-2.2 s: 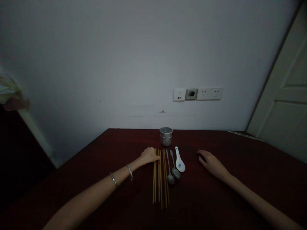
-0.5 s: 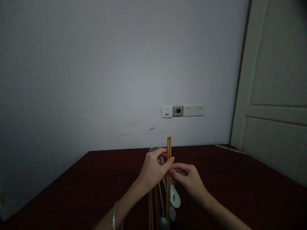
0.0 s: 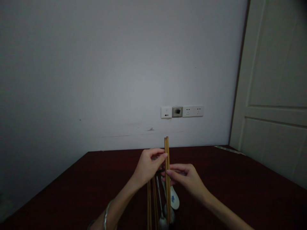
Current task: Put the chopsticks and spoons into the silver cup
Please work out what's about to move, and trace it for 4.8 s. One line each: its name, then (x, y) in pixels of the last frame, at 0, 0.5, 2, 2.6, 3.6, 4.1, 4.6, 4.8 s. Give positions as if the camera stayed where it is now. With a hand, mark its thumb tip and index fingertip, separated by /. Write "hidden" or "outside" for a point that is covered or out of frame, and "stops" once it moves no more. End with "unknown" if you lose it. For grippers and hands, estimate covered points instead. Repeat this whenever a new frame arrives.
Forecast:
pair of light bamboo chopsticks: (168, 179) (168, 180) (167, 181) (163, 178) (163, 176) (161, 176) stops
right hand: (168, 172)/(162, 169) (168, 172)/(162, 170) (167, 174)/(161, 172) (172, 161)/(167, 154) (163, 143)/(161, 142) (162, 145)/(159, 139) (160, 149)/(161, 151) (160, 149)/(161, 151)

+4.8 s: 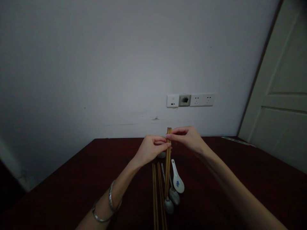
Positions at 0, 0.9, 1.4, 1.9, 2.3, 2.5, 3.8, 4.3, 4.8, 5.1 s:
pair of light bamboo chopsticks: (168, 163) (159, 116) (156, 127) (156, 133) (156, 134) (156, 134) (160, 136) stops
left hand: (171, 144)/(173, 145) (144, 135)/(146, 138) (142, 140)/(143, 144) (142, 141)/(143, 144) (142, 141)/(144, 145) (143, 141)/(144, 145) (144, 143)/(144, 144) (147, 156)/(146, 157) (155, 175)/(150, 178) (157, 176)/(152, 174)
right hand: (168, 136)/(168, 139) (160, 101)/(162, 101) (157, 113)/(159, 113) (156, 121)/(157, 121) (156, 122)/(158, 122) (156, 122)/(158, 122) (180, 143)/(179, 141) (193, 164)/(192, 159) stops

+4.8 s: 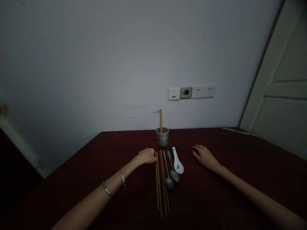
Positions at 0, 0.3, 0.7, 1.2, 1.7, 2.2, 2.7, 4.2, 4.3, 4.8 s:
pair of light bamboo chopsticks: (158, 181) (158, 181) (158, 181) (159, 182) (157, 165) (168, 147) stops
left hand: (157, 159)/(153, 162) (159, 160)/(154, 160) (159, 160)/(155, 159) (160, 161)/(156, 160) (158, 143)/(155, 145) (169, 126)/(165, 128) (170, 126)/(168, 128) (171, 121)/(168, 121) (171, 121)/(168, 121) (166, 117)/(164, 109)
right hand: (193, 151)/(192, 147) (193, 151)/(192, 147) (193, 151)/(192, 147) (193, 152)/(192, 147) (192, 144)/(190, 141) (167, 140)/(161, 132) (169, 137)/(161, 138) (167, 137)/(161, 136) (167, 137)/(161, 136) (166, 139)/(159, 139)

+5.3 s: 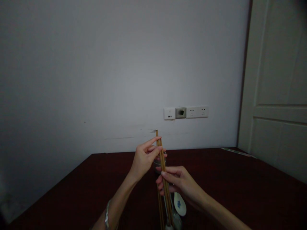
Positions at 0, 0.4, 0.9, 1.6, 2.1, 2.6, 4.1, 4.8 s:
pair of light bamboo chopsticks: (165, 180) (165, 181) (167, 184) (165, 188) (164, 150) (161, 137) (159, 147) (160, 147)
left hand: (163, 147)/(160, 137) (162, 148)/(160, 138) (166, 151)/(164, 141) (168, 154)/(167, 145) (145, 137)/(146, 133) (142, 137)/(145, 136) (148, 145)/(151, 141) (150, 146)/(153, 143)
right hand: (163, 173)/(155, 170) (165, 171)/(158, 165) (166, 169)/(163, 169) (165, 171)/(162, 172) (163, 139)/(162, 140) (160, 128)/(160, 129) (159, 143)/(159, 143) (159, 145)/(159, 144)

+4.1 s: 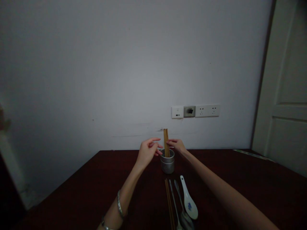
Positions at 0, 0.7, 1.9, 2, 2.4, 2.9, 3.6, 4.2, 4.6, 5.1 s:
pair of light bamboo chopsticks: (167, 146) (168, 146) (171, 137) stops
pair of darker brown chopsticks: (170, 209) (170, 209) (170, 209) (170, 209) (173, 223) (173, 223) (173, 190) (182, 181) (184, 180) (184, 179)
left hand: (158, 144)/(160, 140) (159, 146)/(162, 142) (168, 185)/(165, 190) (168, 187)/(165, 194) (171, 189)/(167, 191) (170, 188)/(167, 187) (170, 160)/(168, 165) (178, 150)/(176, 153) (183, 148)/(183, 150) (182, 148)/(181, 148)
right hand: (167, 142)/(167, 142) (167, 144)/(167, 143) (195, 166)/(192, 169) (195, 167)/(192, 169) (195, 168)/(192, 169) (196, 169)/(193, 170) (191, 158)/(188, 159) (180, 167)/(171, 167) (181, 165)/(175, 169) (181, 165)/(173, 165)

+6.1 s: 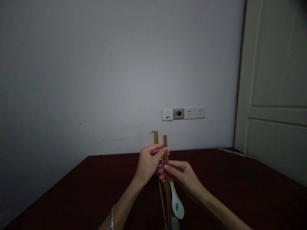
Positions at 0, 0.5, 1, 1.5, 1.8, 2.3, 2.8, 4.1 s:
left hand: (167, 148)/(166, 147) (167, 148)/(167, 148) (168, 148)/(167, 147) (168, 149)/(167, 148) (168, 148)/(161, 135) (167, 147)/(164, 139) (166, 147)/(163, 141) (167, 149)/(164, 143)
right hand: (166, 167)/(159, 166) (166, 167)/(159, 166) (167, 169)/(160, 167) (167, 168)/(160, 167) (166, 171)/(159, 171) (165, 172)/(158, 175) (167, 167)/(160, 165) (166, 168)/(161, 168)

